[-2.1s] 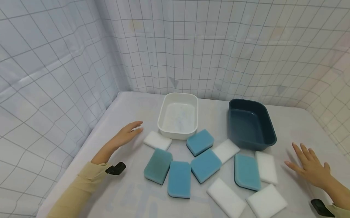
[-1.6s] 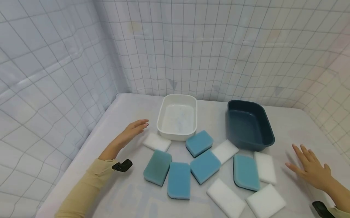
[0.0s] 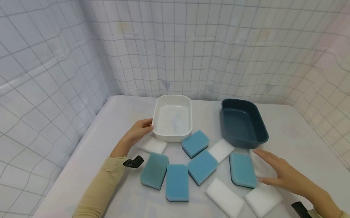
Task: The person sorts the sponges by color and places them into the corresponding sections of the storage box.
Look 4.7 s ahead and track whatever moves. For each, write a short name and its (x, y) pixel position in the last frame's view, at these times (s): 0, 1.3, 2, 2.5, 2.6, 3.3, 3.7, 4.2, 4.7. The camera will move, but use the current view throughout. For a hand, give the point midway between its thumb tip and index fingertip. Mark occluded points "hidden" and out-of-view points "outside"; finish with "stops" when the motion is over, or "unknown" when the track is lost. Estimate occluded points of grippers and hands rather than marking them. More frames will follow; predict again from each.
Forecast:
blue sponge: (243, 170) (244, 169) (245, 166) (241, 161) (240, 159) (226, 144) (219, 138) (208, 131) (195, 125)
right hand: (249, 164) (235, 172) (237, 167) (233, 162) (233, 160) (220, 145) (212, 138) (201, 132) (188, 126)

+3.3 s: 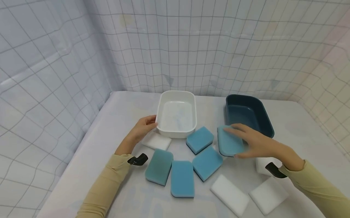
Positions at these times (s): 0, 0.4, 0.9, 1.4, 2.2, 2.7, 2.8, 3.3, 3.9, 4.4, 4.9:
blue sponge: (231, 141) (223, 135) (213, 128) (199, 122) (191, 118) (178, 124) stops
right hand: (224, 143) (216, 135) (206, 129) (192, 123) (185, 119) (184, 116) (185, 117) (188, 120) (193, 127) (195, 130) (199, 137)

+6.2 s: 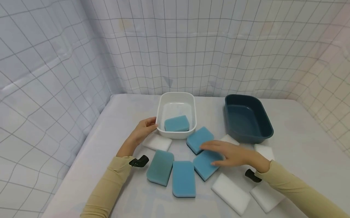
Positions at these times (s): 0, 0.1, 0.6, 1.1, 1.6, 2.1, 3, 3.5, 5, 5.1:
blue sponge: (208, 163) (208, 163) (208, 163) (208, 164) (208, 164) (209, 163) (206, 155) (202, 147) (192, 127) (191, 127)
right hand: (200, 156) (200, 158) (202, 163) (203, 163) (202, 164) (204, 161) (201, 154) (198, 147) (187, 128) (187, 128)

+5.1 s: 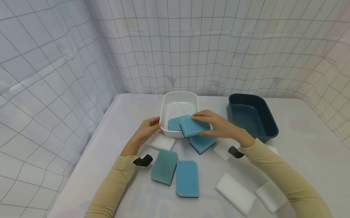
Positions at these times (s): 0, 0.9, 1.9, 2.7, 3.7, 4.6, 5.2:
blue sponge: (195, 126) (189, 117) (185, 114) stops
right hand: (191, 127) (185, 119) (186, 112) (189, 114) (197, 118) (199, 126) (199, 132)

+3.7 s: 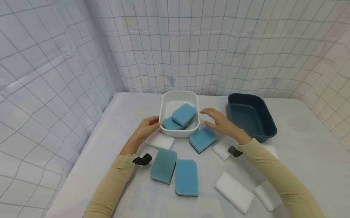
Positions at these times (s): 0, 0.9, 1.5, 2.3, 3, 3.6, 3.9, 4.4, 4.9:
blue sponge: (203, 139) (203, 139) (203, 139) (204, 139) (205, 141) (206, 141) (207, 141) (207, 137) (202, 132)
right hand: (196, 118) (198, 125) (198, 131) (198, 137) (199, 139) (201, 139) (202, 139) (203, 136) (198, 130)

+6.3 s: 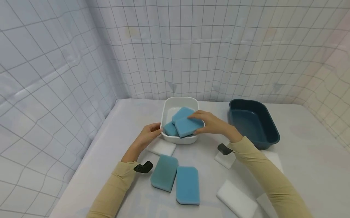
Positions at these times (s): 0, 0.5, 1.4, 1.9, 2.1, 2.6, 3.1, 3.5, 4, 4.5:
blue sponge: (189, 126) (185, 117) stops
right hand: (185, 126) (181, 117) (182, 117) (182, 121) (182, 124) (181, 134) (182, 142) (182, 145) (183, 149) (182, 158)

